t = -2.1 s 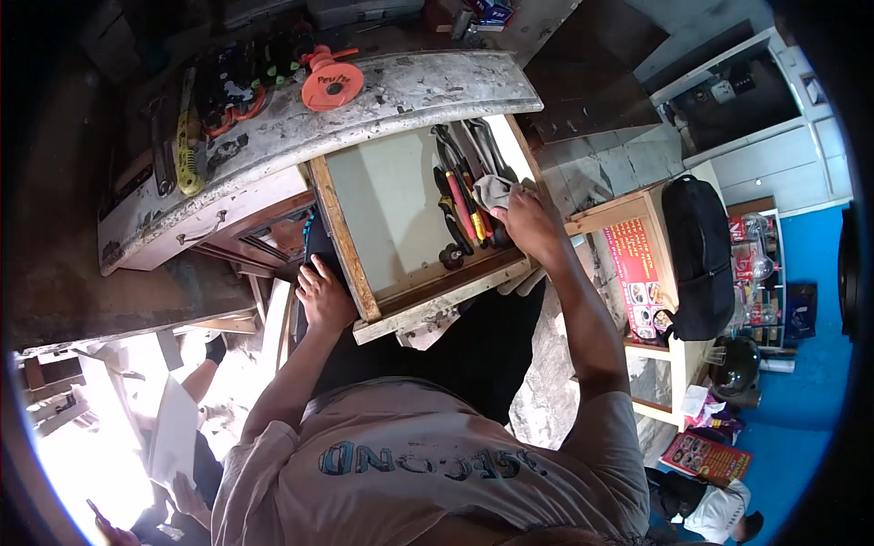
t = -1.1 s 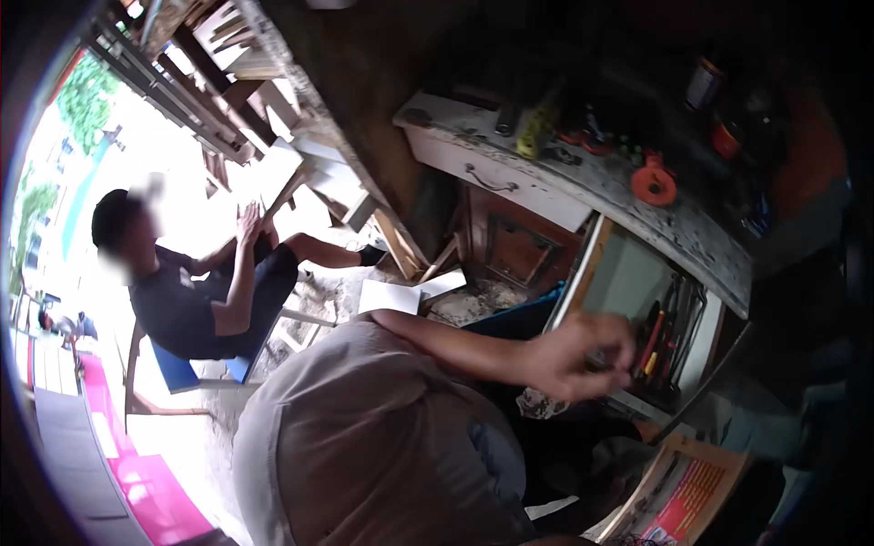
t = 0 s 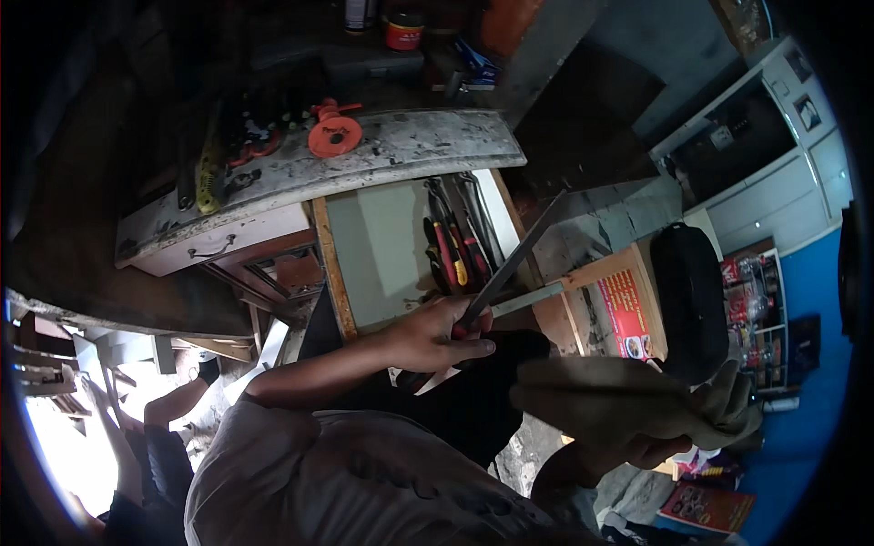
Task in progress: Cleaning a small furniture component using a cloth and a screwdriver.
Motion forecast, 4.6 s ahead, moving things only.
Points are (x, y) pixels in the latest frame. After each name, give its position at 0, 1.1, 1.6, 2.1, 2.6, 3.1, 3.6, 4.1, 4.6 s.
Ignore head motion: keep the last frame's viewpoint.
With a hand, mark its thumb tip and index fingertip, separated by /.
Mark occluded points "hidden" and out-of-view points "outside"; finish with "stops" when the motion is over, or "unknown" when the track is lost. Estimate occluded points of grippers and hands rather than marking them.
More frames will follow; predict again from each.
grey-beige cloth: (628, 403) (490, 361) (570, 396) (556, 366) (545, 366) (528, 375) (575, 327) (552, 369) (520, 375)
long metal file with red-black handle: (505, 273) (545, 376) (506, 413) (546, 360) (538, 363) (491, 349) (511, 355) (504, 369) (561, 343)
left hand: (489, 343)/(482, 326) (460, 407)/(456, 384) (443, 428)/(448, 396) (474, 431)/(489, 393) (454, 430)/(464, 396) (411, 430)/(422, 404) (445, 409)/(447, 378) (442, 423)/(456, 393) (432, 398)/(441, 346)
right hand: (642, 438)/(643, 396) (486, 389)/(509, 376) (587, 412)/(591, 413) (547, 398)/(555, 379) (552, 367)/(565, 368) (575, 349)/(542, 322) (605, 331)/(581, 317) (600, 360)/(576, 348) (521, 378)/(515, 377)

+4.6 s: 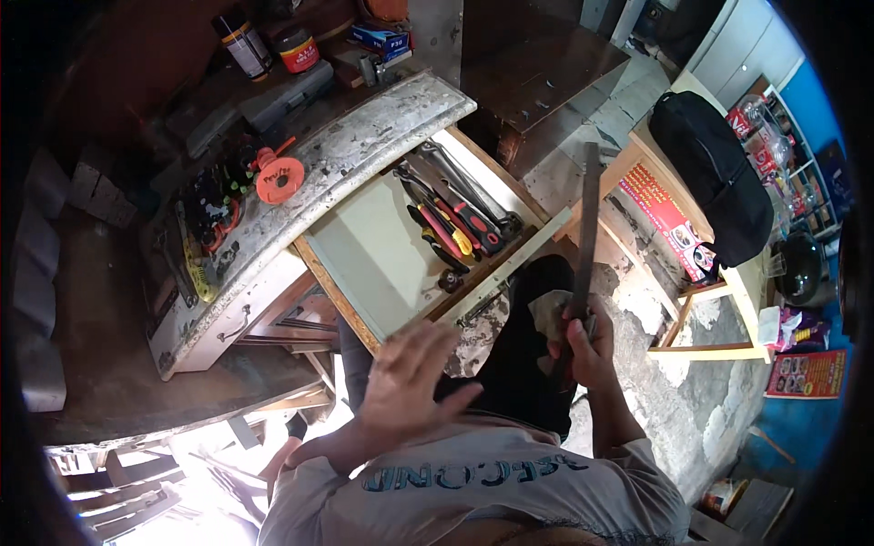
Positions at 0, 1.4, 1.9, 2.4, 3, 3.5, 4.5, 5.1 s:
grey-beige cloth: (553, 318) (487, 361) hidden hidden hidden hidden (484, 346) (487, 346)
long metal file with red-black handle: (582, 266) (442, 291) (209, 323) (128, 273) hidden hidden hidden hidden
left hand: (470, 378)/(454, 326) (453, 336)/(461, 328) (196, 314)/(198, 293) (138, 267)/(127, 248) (149, 267)/(133, 248) (164, 309)/(151, 296) (475, 242)/(476, 213) (481, 231)/(463, 213)
right hand: (555, 321)/(550, 321) (475, 359)/(463, 361) (489, 333)/(480, 351) (486, 333)/(481, 347) (480, 339)/(478, 351) (479, 341)/(478, 346) (474, 355)/(472, 342) (486, 359)/(479, 329)

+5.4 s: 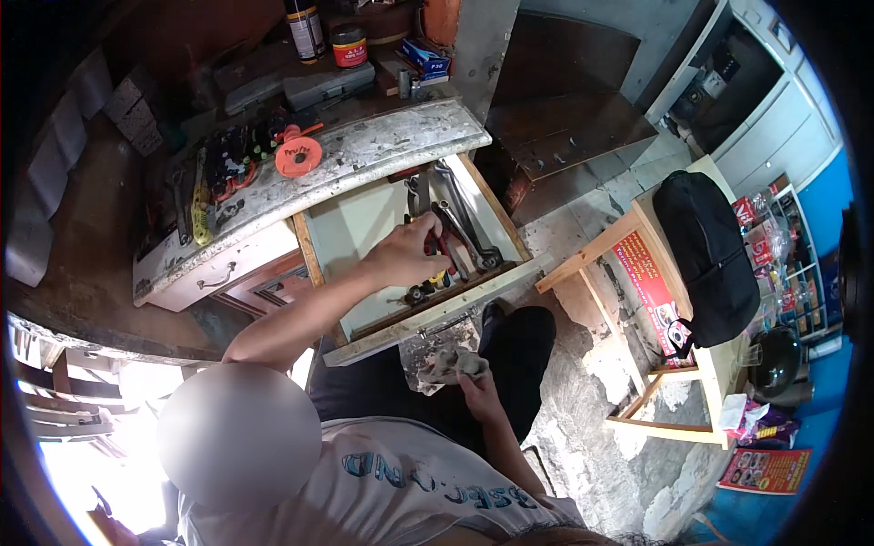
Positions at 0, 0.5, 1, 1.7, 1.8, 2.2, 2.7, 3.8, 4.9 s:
grey-beige cloth: (455, 364) (430, 331) (414, 378) (502, 359) (471, 365) (473, 366) (616, 355) hidden (488, 363)
flat metal file with red-black handle: (432, 225) (467, 289) (485, 300) (494, 314) (519, 330) (503, 307) (509, 360) (507, 367) (517, 344)
left hand: (443, 260)/(435, 242) (398, 382)/(393, 343) (397, 405)/(400, 367) (402, 401)/(402, 354) (426, 409)/(434, 357) (438, 395)/(441, 366) (450, 405)/(444, 386) (432, 397)/(432, 375) (451, 390)/(452, 375)
right hand: (453, 377)/(455, 356) (414, 402)/(436, 331) (406, 372)/(424, 340) (509, 344)/(492, 321) (476, 348)/(457, 334) (449, 335)/(445, 325) (628, 339)/(615, 318) (454, 387)/(479, 373) (550, 325)/(515, 322)

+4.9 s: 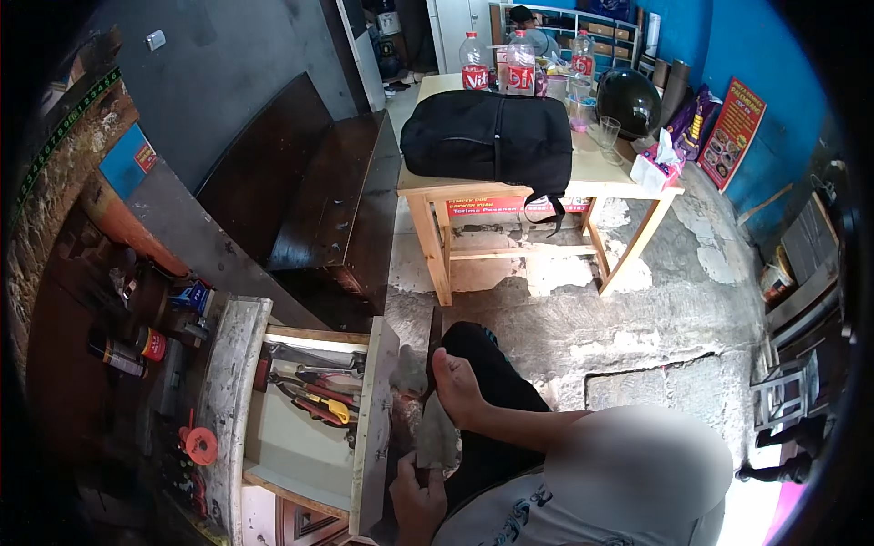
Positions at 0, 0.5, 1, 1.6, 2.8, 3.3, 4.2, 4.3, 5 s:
grey-beige cloth: (432, 423) (460, 313) (470, 308) (477, 305) (398, 361) (434, 341) (414, 281) (420, 288) (455, 348)
flat metal file with red-black handle: (432, 389) (422, 396) (429, 387) (435, 417) (410, 376) (406, 386) (409, 409) (411, 412) (274, 428)
left hand: (433, 464)/(424, 456) (427, 464)/(416, 454) (432, 463)/(420, 449) (421, 480)/(409, 468) (422, 444)/(424, 442) (419, 451)/(415, 445) (419, 481)/(409, 471) (423, 487)/(416, 476) (324, 502)/(316, 489)
right hand: (428, 356)/(414, 378) (476, 332)/(454, 307) (399, 442)/(409, 422) (473, 296)/(484, 305) (419, 360)/(404, 360) (425, 371)/(426, 361) (430, 297)/(429, 291) (438, 303)/(433, 297) (465, 330)/(457, 336)

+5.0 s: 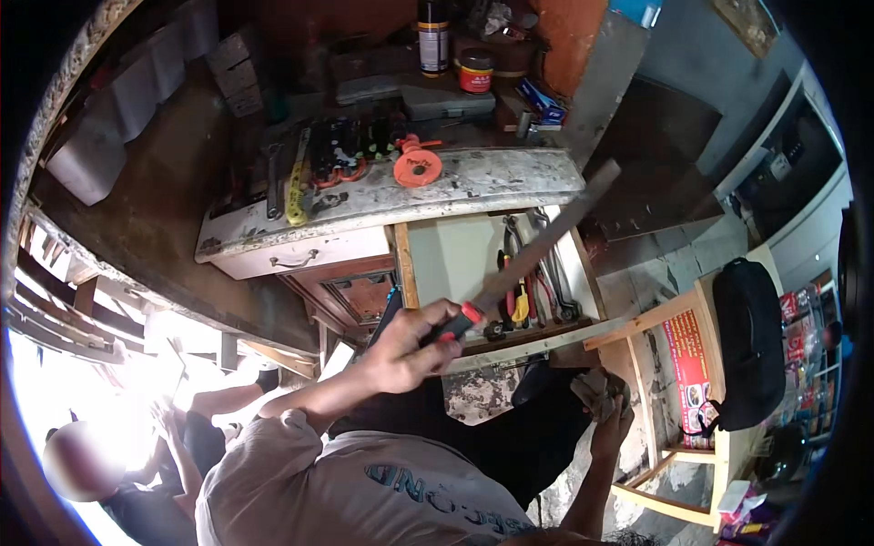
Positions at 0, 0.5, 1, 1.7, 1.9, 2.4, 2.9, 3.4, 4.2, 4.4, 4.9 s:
grey-beige cloth: (598, 392) (564, 404) (564, 402) (563, 397) (566, 400) (565, 402) (563, 397) (567, 404) (545, 380) (550, 383) (565, 391)
flat metal file with red-black handle: (516, 266) (270, 193) (278, 163) (282, 163) (279, 168) hidden hidden hidden hidden hidden hidden
red-handled pincers: (515, 273) (515, 273) (515, 273) (515, 273) (515, 273) (515, 273) (515, 273) (502, 245) (496, 257) (495, 249) (493, 246)
yellow utility knife: (520, 303) (520, 303) (520, 303) (520, 303) (520, 303) (520, 303) (520, 303) (484, 284) (484, 285) (486, 286) (486, 293)
left hand: (448, 344)/(457, 329) (273, 214)/(269, 200) (278, 179)/(272, 177) (285, 176)/(278, 175) (278, 172)/(270, 172) (285, 163)/(282, 162) (510, 301)/(517, 279) (483, 315)/(494, 287) (475, 302)/(452, 297) (483, 289)/(460, 287) (482, 261)/(468, 274)
right hand: (619, 396)/(608, 389) (573, 404)/(568, 399) (574, 404)/(570, 396) (573, 398)/(568, 389) (576, 401)/(572, 392) (576, 402)/(572, 395) (572, 399)/(569, 395) (578, 405)/(574, 400) (557, 378)/(553, 375) (562, 381)/(559, 377) (580, 389)/(572, 386)

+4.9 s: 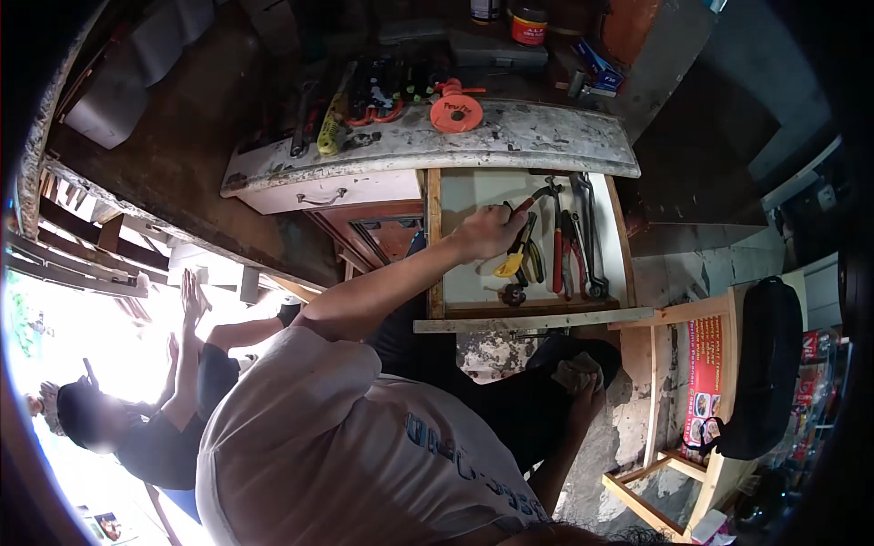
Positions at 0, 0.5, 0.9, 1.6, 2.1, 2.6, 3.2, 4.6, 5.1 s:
red-handled pincers: (533, 209) (561, 216) (257, 81) (236, 96) hidden hidden hidden hidden hidden
left hand: (518, 222)/(502, 233) (471, 239)/(466, 244) (234, 163)/(263, 112) (230, 125)/(225, 120) (258, 102)/(246, 95) (329, 109)/(317, 113) (275, 131)/(275, 144) (512, 286)/(495, 262) (513, 251)/(507, 250)

